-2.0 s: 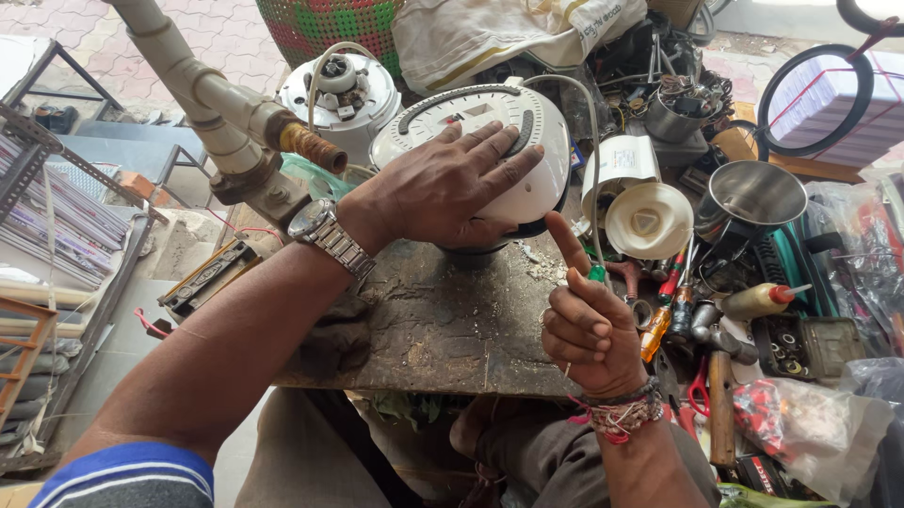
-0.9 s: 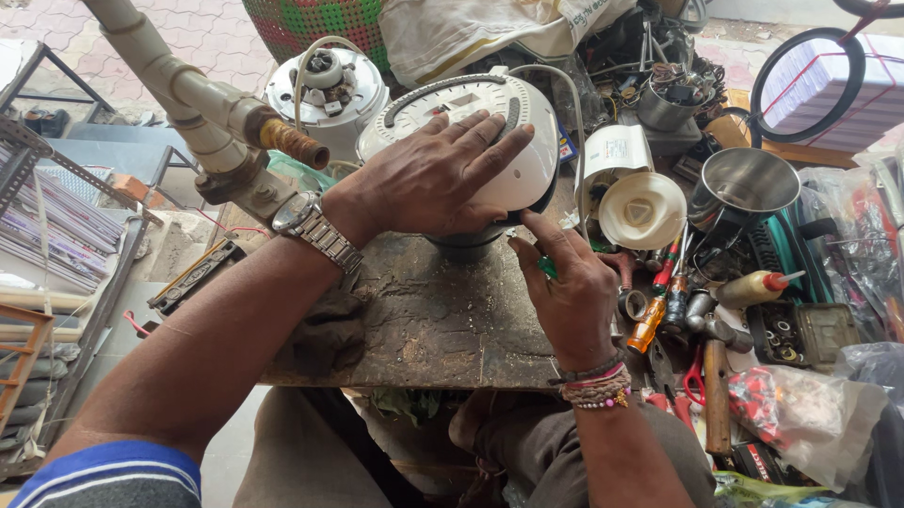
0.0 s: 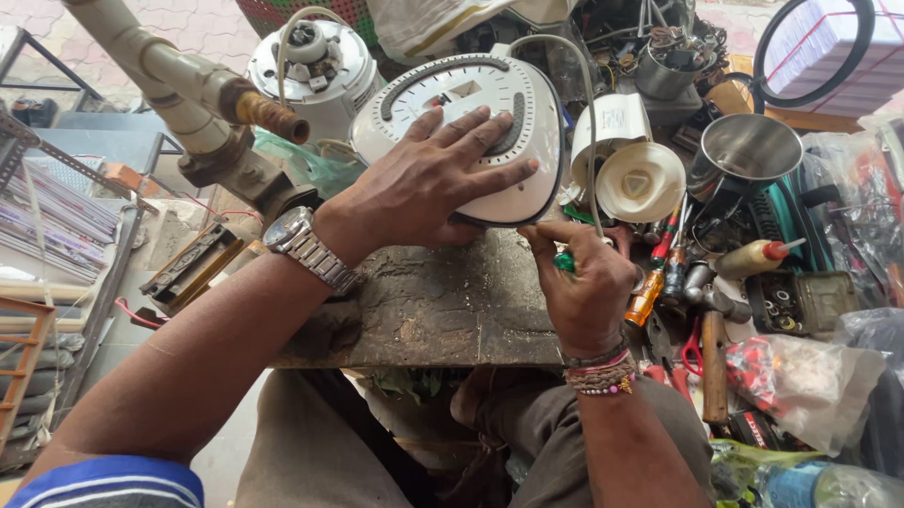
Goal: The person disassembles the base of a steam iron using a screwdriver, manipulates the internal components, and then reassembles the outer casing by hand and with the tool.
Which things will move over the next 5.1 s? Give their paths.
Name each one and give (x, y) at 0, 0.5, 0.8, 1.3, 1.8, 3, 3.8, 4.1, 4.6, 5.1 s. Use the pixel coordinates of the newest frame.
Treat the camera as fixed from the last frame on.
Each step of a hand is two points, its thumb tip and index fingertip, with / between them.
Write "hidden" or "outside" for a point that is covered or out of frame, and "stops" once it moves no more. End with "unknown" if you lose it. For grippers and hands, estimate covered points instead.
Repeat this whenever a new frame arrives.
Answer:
white triangular appliance body with cord: (463, 140) (473, 161) (476, 164) (485, 171) (467, 175) (473, 169) (478, 167) (474, 165) (472, 164) (480, 162)
green-handled screwdriver: (566, 264) (598, 244) (597, 247) (625, 235) (574, 255) (581, 252) (525, 291) (507, 291) (453, 273) (448, 265)
left hand: (474, 241)/(538, 163) (483, 270)/(559, 201) (529, 288)/(548, 184) (391, 132)/(365, 87) (364, 123)/(364, 144) (401, 69)/(397, 114) (480, 146)/(438, 84) (479, 146)/(438, 84) (481, 143)/(439, 80) (484, 143)/(444, 79)
right hand: (528, 232)/(546, 226) (554, 235)/(556, 202) (547, 241)/(554, 207) (586, 220)/(594, 200) (512, 264)/(558, 183) (516, 265)/(565, 187) (499, 294)/(507, 267) (477, 291)/(478, 265) (475, 301)/(441, 280) (458, 290)/(430, 270)

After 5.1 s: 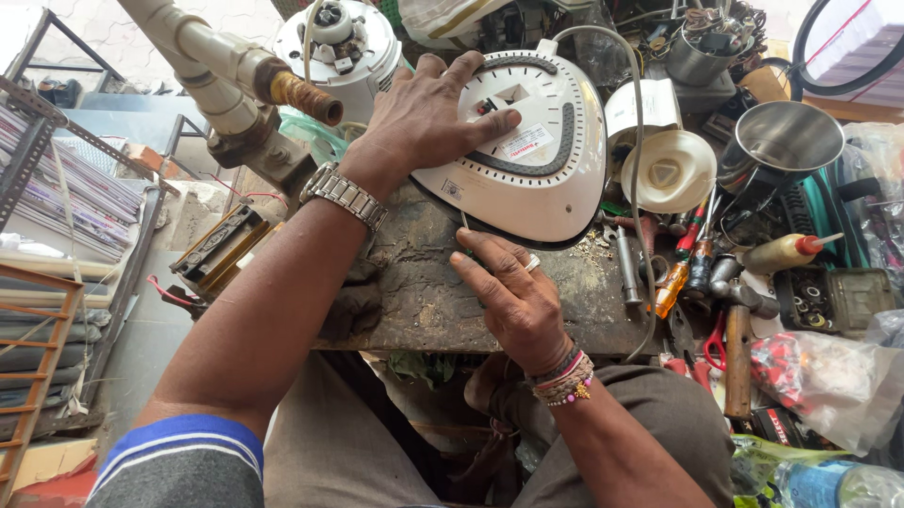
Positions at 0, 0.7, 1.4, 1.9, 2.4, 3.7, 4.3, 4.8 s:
green-handled screwdriver: (475, 247) (488, 256) (441, 222) (445, 258) (624, 211) (680, 194) (632, 206) (627, 210)
left hand: (515, 123)/(475, 56) (368, 140)/(387, 110) (376, 155)/(383, 122) (373, 150)/(382, 121) (537, 190)/(505, 106) (566, 273)/(554, 143) (536, 267)/(543, 140) (516, 258)/(542, 147)
right hand: (483, 273)/(457, 251) (473, 256)/(469, 241) (439, 257)/(412, 237) (425, 251)/(426, 235) (574, 213)/(597, 172) (689, 187)/(684, 183) (620, 200)/(621, 187) (663, 198)/(639, 197)

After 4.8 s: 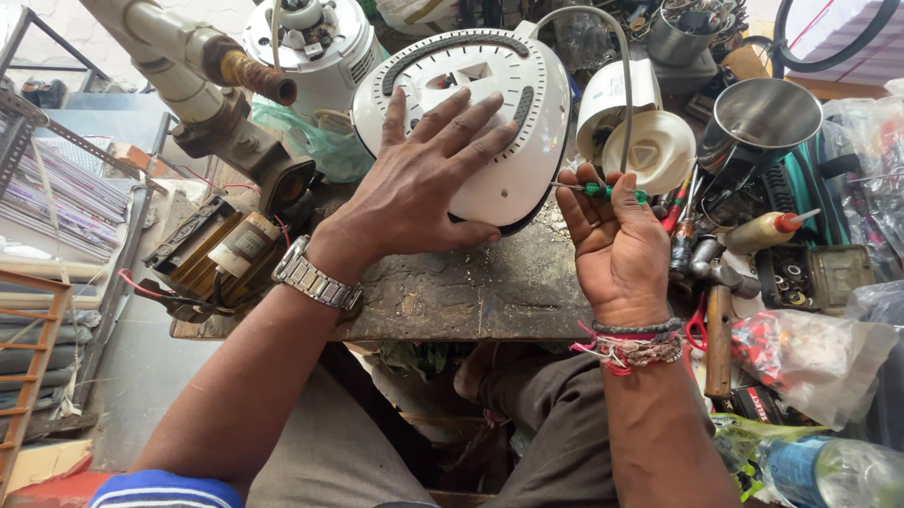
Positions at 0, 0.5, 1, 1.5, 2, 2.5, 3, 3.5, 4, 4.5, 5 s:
white triangular appliance body with cord: (465, 127) (469, 128) (465, 122) (466, 126) (463, 125) (460, 122) (460, 126) (461, 121) (459, 97) (453, 91) (451, 90)
green-handled screwdriver: (602, 190) (583, 216) (571, 251) (545, 239) (554, 243) (566, 241) (564, 220) (579, 208) (811, 46) (551, 106) (516, 115)
left hand: (489, 242)/(512, 126) (495, 231)/(499, 141) (490, 223)/(493, 133) (486, 226)/(501, 142) (485, 230)/(505, 153) (483, 236)/(500, 155) (478, 268)/(516, 152) (495, 243)/(538, 149) (491, 221)/(528, 126) (486, 203)/(505, 99) (487, 206)/(507, 101)
right hand: (637, 178)/(613, 177) (551, 216)/(543, 218) (547, 224)/(507, 197) (505, 233)/(497, 213) (518, 245)/(523, 218) (519, 226)/(543, 218) (508, 225)/(525, 228) (562, 212)/(567, 204) (793, 48)/outside (535, 110)/(550, 58) (503, 118)/(511, 59)

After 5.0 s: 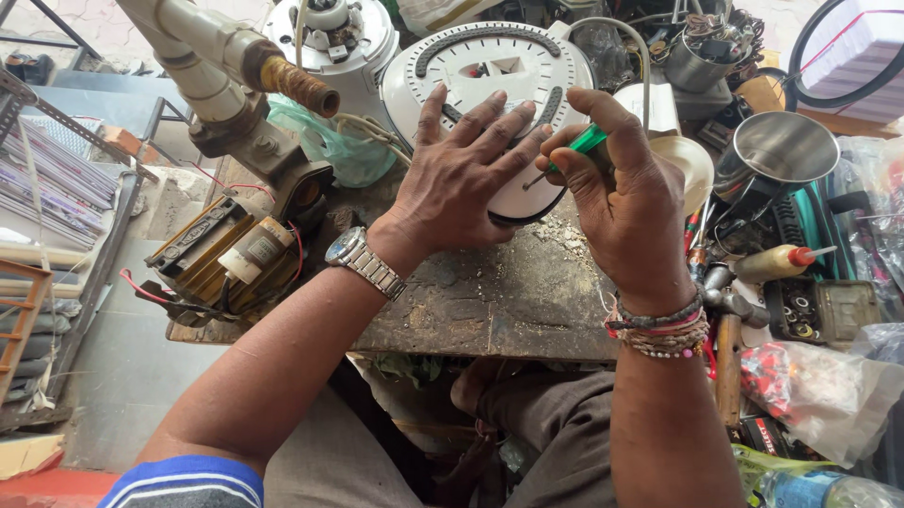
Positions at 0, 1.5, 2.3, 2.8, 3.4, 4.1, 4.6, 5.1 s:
green-handled screwdriver: (572, 151) (549, 144) (548, 140) (548, 142) (550, 144) (565, 135) (644, 127) (826, 99)
left hand: (517, 232)/(549, 131) (518, 228)/(542, 134) (517, 227)/(544, 134) (516, 229)/(545, 137) (523, 232)/(545, 129) (524, 234)/(554, 141) (526, 234)/(564, 125) (541, 240)/(557, 112)
right hand: (557, 153)/(573, 97) (554, 129)/(552, 97) (547, 112)/(544, 83) (530, 138)/(538, 96) (550, 130)/(550, 95) (553, 137)/(563, 84) (632, 127)/(666, 77) outside

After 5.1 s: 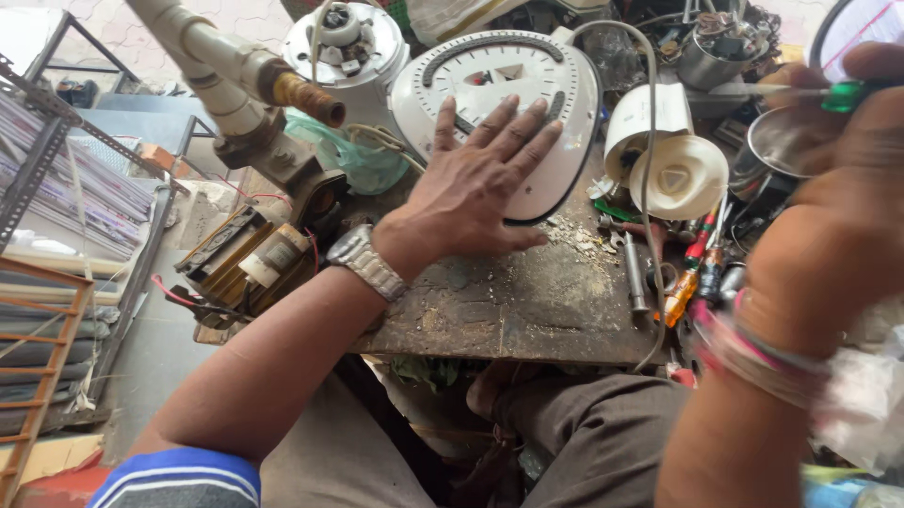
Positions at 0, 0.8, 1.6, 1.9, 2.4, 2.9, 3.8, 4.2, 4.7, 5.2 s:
green-handled screwdriver: (826, 96) (690, 128) (654, 152) (638, 165) (645, 158) (636, 157) (555, 135) (554, 146) (588, 162) (574, 210)
left hand: (545, 243)/(559, 116) (515, 237)/(556, 119) (534, 238)/(558, 115) (543, 240)/(561, 116) (526, 241)/(580, 128) (524, 238)/(557, 113) (529, 233)/(546, 127) (537, 234)/(552, 116) (537, 227)/(561, 126) (545, 205)/(548, 132)
right hand: outside (688, 115)/(727, 101) (652, 132)/(674, 129) (657, 151)/(659, 150) (662, 141)/(673, 137) (618, 153)/(653, 114) (547, 142)/(547, 95) (553, 125)/(552, 87) (578, 163)/(593, 129) (572, 222)/(570, 202)

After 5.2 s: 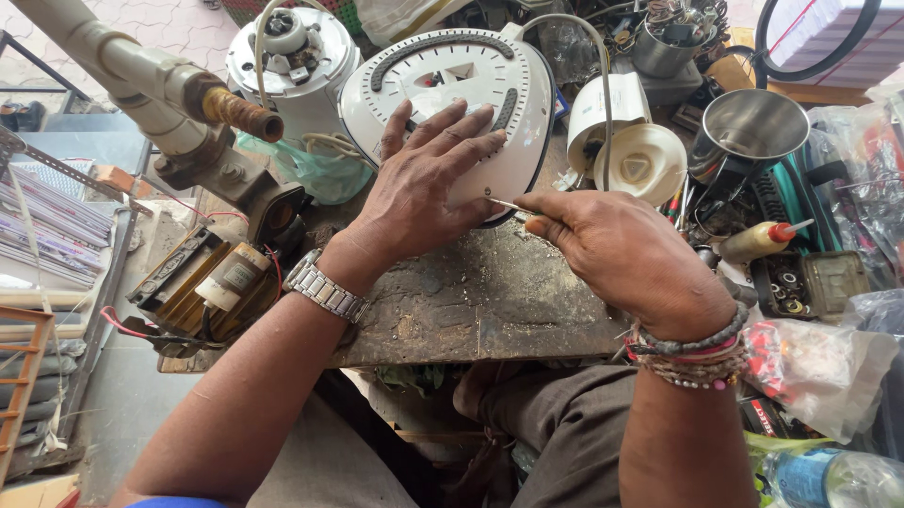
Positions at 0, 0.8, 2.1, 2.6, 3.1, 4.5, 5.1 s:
white triangular appliance body with cord: (451, 123) (452, 123) (455, 120) (455, 120) (456, 120) (465, 169) (460, 128)
green-handled screwdriver: (531, 213) (513, 220) (604, 185) (613, 204) (547, 221) (559, 271) (555, 234)
left hand: (504, 209)/(500, 136) (501, 210)/(503, 135) (510, 242)/(481, 243) (548, 318)/(538, 292) unknown
right hand: (529, 225)/(527, 204) (523, 246)/(517, 204) (591, 176)/(595, 168) (600, 183)/(608, 174) (518, 207)/(522, 187) (519, 278)/(523, 242) (519, 220)/(530, 187)

